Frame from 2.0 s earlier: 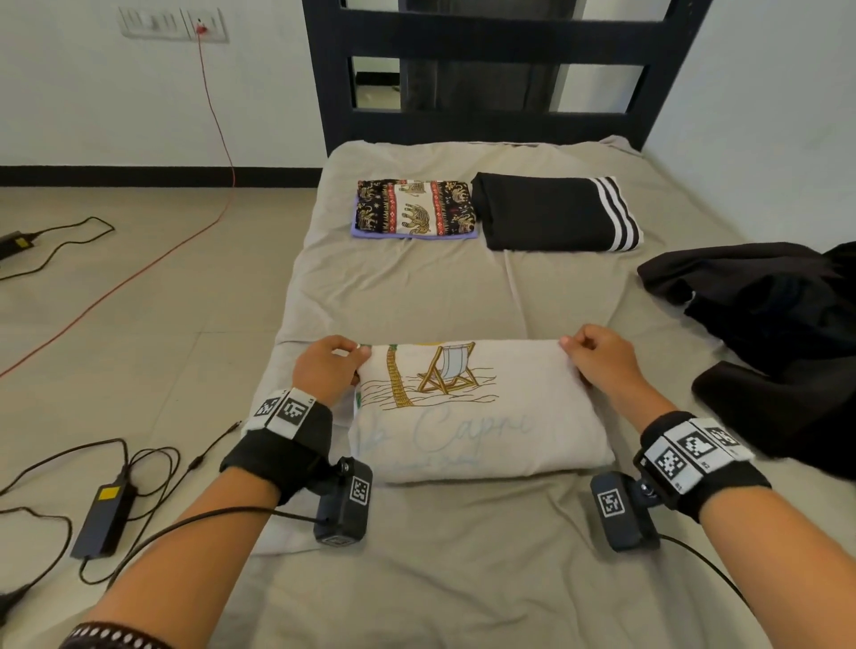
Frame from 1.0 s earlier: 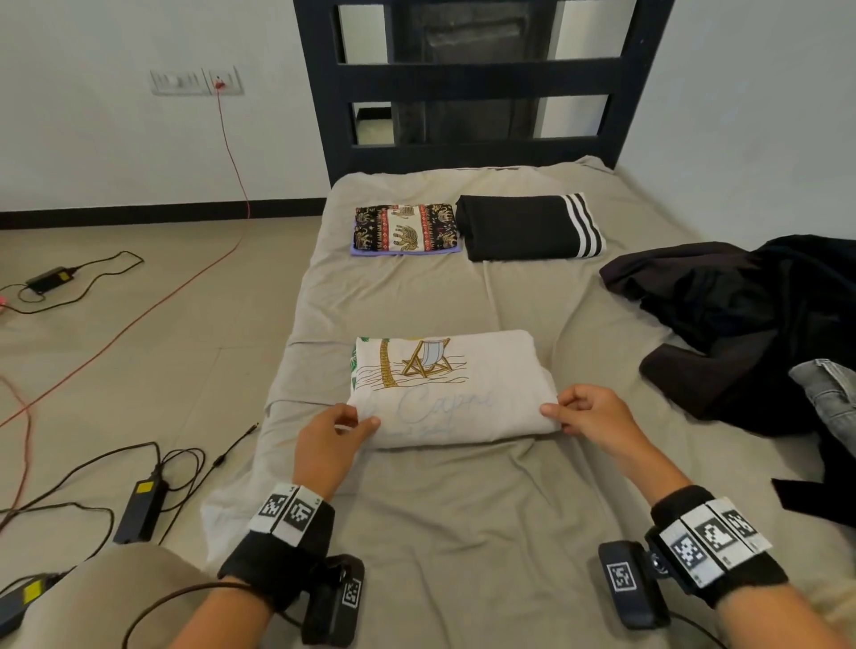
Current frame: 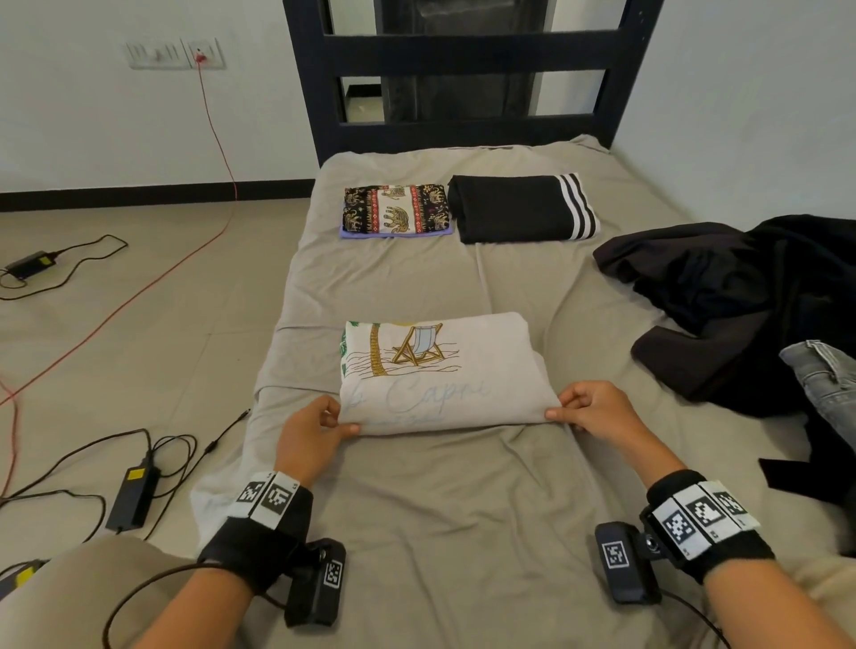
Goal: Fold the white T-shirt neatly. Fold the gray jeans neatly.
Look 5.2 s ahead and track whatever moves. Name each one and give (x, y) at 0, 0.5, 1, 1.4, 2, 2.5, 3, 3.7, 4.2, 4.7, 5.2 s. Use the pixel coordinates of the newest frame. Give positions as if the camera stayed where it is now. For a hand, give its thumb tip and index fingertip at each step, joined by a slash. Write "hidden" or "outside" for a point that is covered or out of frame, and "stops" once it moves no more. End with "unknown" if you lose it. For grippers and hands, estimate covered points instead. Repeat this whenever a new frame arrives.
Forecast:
white printed T-shirt: (445, 375) (442, 374) (442, 375) (439, 373) (438, 376) (444, 363) (502, 154) (518, 198) (542, 185) stops
left hand: (359, 426)/(340, 424) (366, 354)/(355, 371) (353, 362)/(356, 369) (375, 356)/(365, 364) (377, 364)/(361, 359) (373, 327)/(372, 351) (435, 127)/(440, 145) (510, 213)/(489, 184) (550, 192)/(525, 162) (735, 267)/(718, 248) outside
right hand: (541, 417)/(555, 412) (527, 345)/(536, 385) (515, 356)/(524, 354) (508, 350)/(518, 376) (505, 362)/(515, 367) (486, 335)/(489, 352) (548, 128)/(560, 134) (522, 204)/(540, 179) (557, 168)/(564, 163) outside outside

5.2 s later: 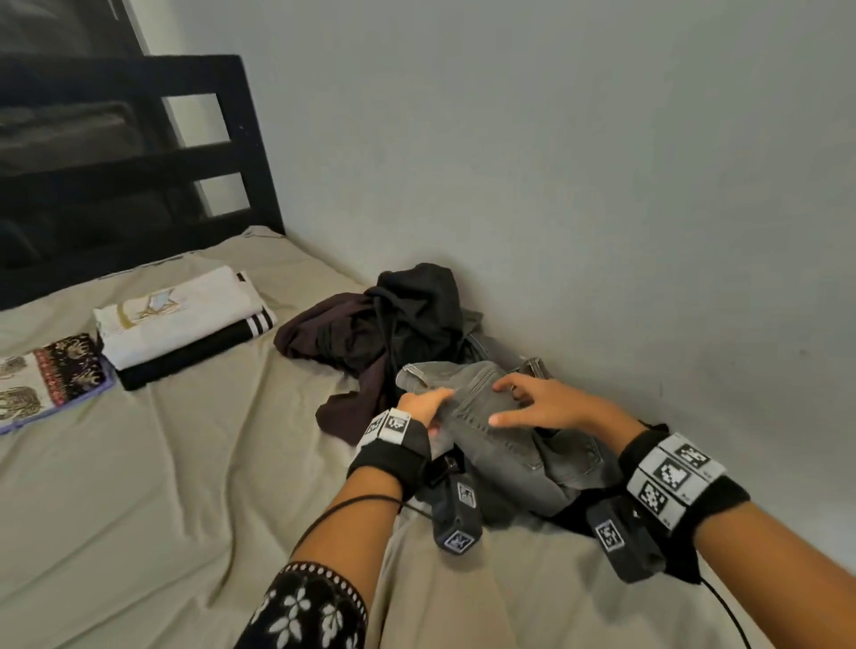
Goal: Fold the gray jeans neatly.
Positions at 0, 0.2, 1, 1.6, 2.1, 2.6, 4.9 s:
gray ripped jeans: (508, 439) (513, 426) (328, 268) outside outside outside outside
left hand: (456, 390)/(448, 400) (455, 369)/(452, 366) (83, 115)/(96, 114) unknown
right hand: (491, 422)/(494, 392) (507, 355)/(520, 352) (432, 158)/(438, 137) unknown

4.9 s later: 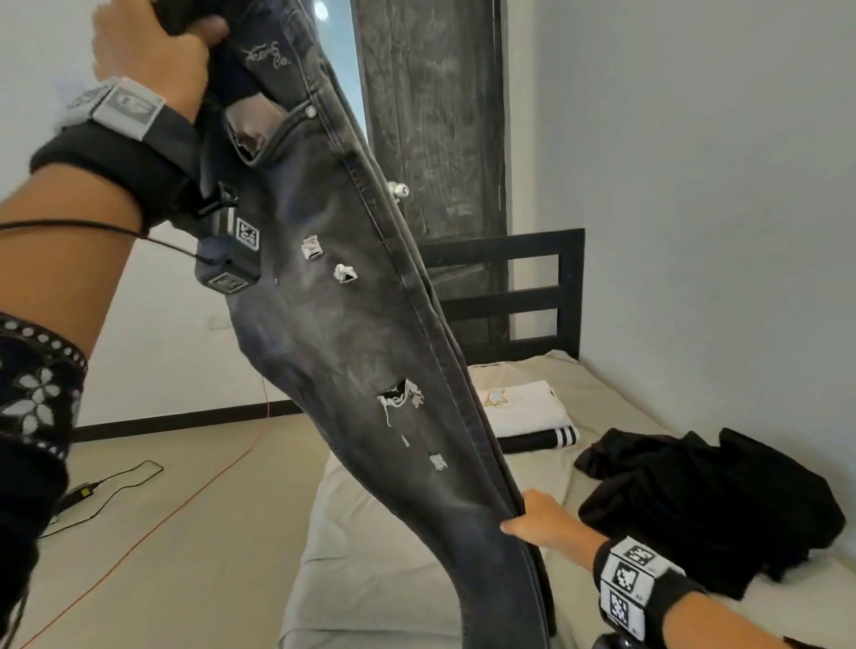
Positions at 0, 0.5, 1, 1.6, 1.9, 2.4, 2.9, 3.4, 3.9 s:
gray ripped jeans: (388, 361) (381, 345) (437, 588) (403, 648) (415, 624) (414, 646) (432, 638) (427, 643) (427, 643)
left hand: (215, 10)/(209, 17) (183, 252)/(172, 242) (206, 565)/(211, 562) outside outside outside outside outside/(298, 593) outside/(375, 643)
right hand: (505, 526)/(514, 509) (598, 397)/(587, 378) (627, 549)/(600, 535) outside/(398, 592) outside/(364, 638) outside outside outside outside/(447, 646)

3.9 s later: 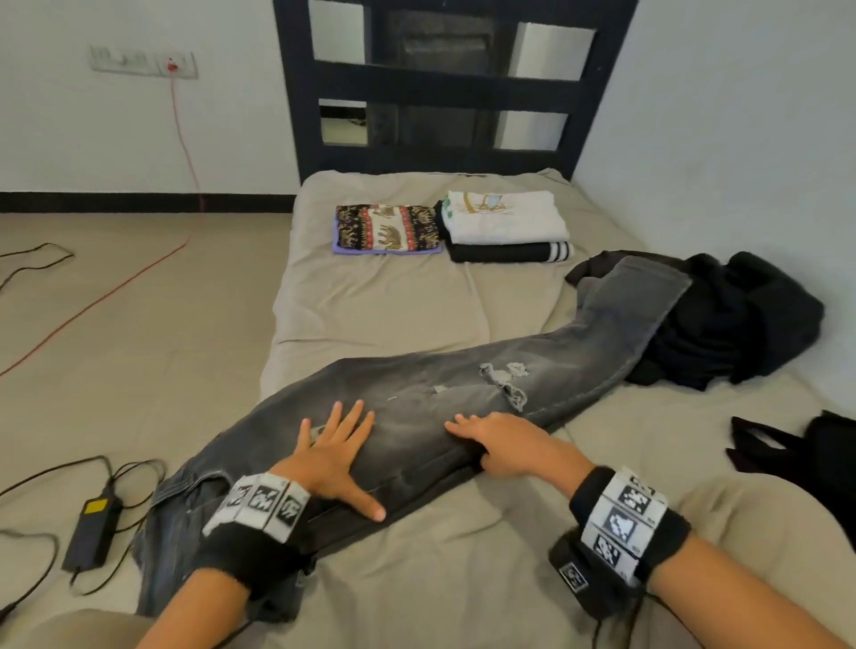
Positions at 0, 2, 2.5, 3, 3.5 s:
gray ripped jeans: (435, 415) (470, 388) (442, 397) (442, 397) (429, 415)
left hand: (386, 516)/(370, 412) (409, 458)/(398, 391) (431, 427)/(406, 378) (218, 444)/(150, 474) (199, 483)/(227, 505)
right hand: (486, 450)/(445, 416) (641, 313)/(668, 314) (592, 324)/(606, 305) (356, 490)/(327, 402) (344, 520)/(335, 423)

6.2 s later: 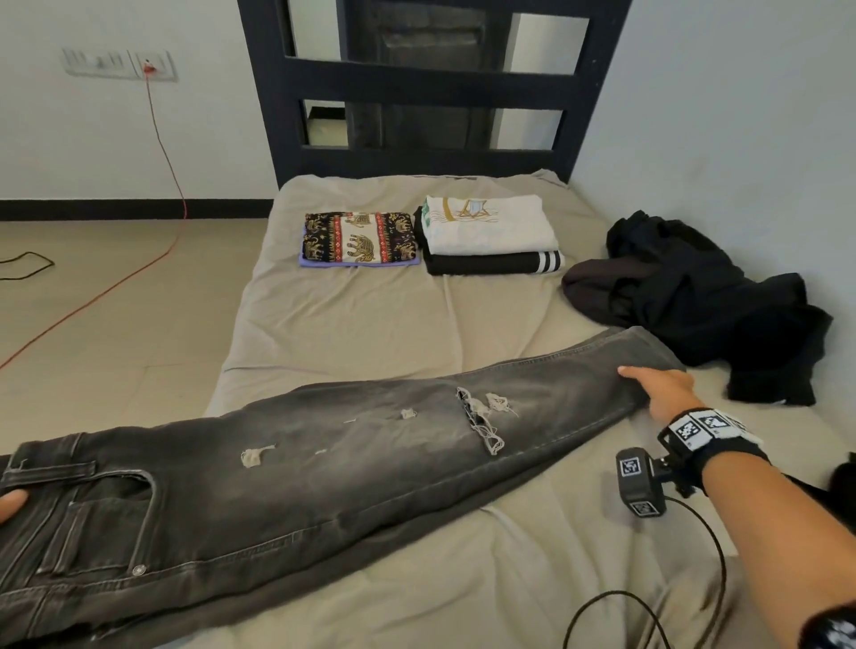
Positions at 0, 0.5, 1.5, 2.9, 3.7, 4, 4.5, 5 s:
gray ripped jeans: (348, 468) (423, 414) (455, 447) (450, 449) (450, 444) (444, 444) (392, 448) (366, 452)
right hand: (620, 370)/(662, 382) (782, 356)/(797, 354) (811, 380)/(829, 374) (401, 423)/(415, 381) (736, 401)/(763, 389) (653, 273)/(681, 263) (280, 451)/(275, 430) (376, 437)/(391, 385)

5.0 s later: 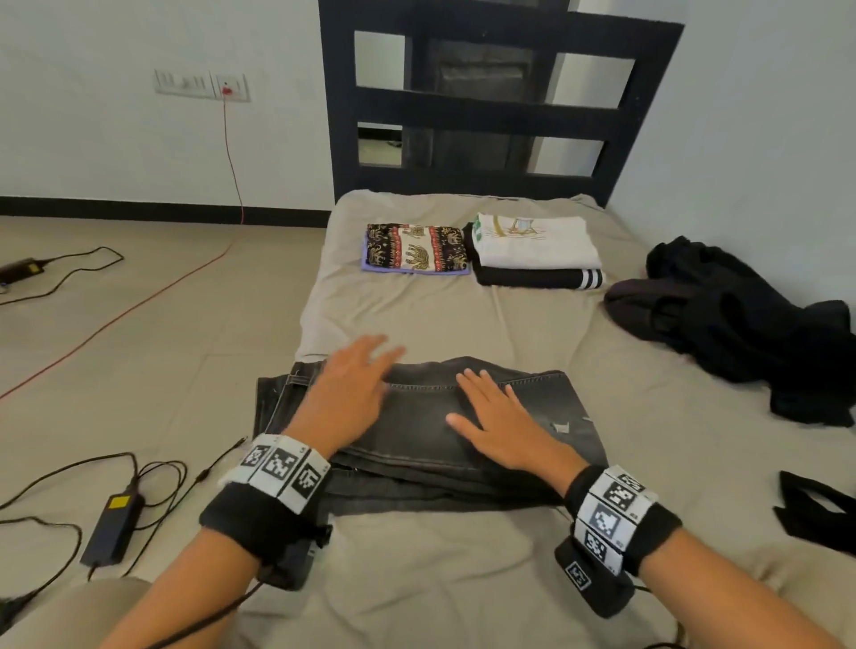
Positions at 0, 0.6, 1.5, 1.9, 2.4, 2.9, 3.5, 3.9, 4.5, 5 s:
gray ripped jeans: (428, 435) (428, 435) (428, 435) (428, 435) (485, 433) (497, 299) (475, 392) stops
left hand: (385, 384)/(402, 340) (413, 447)/(385, 389) (425, 438)/(415, 385) (408, 407)/(354, 359) (403, 406)/(381, 388) (368, 340)/(368, 306) (399, 462)/(409, 417) (427, 415)/(409, 413) (435, 369)/(426, 356) (429, 372)/(440, 336)
right hand: (448, 418)/(457, 376) (506, 407)/(537, 376) (606, 412)/(621, 418) (585, 397)/(617, 391) (597, 392)/(589, 380) (631, 324)/(654, 302) (556, 428)/(546, 397) (548, 431)/(548, 412) (482, 433)/(468, 363) (517, 442)/(511, 367)

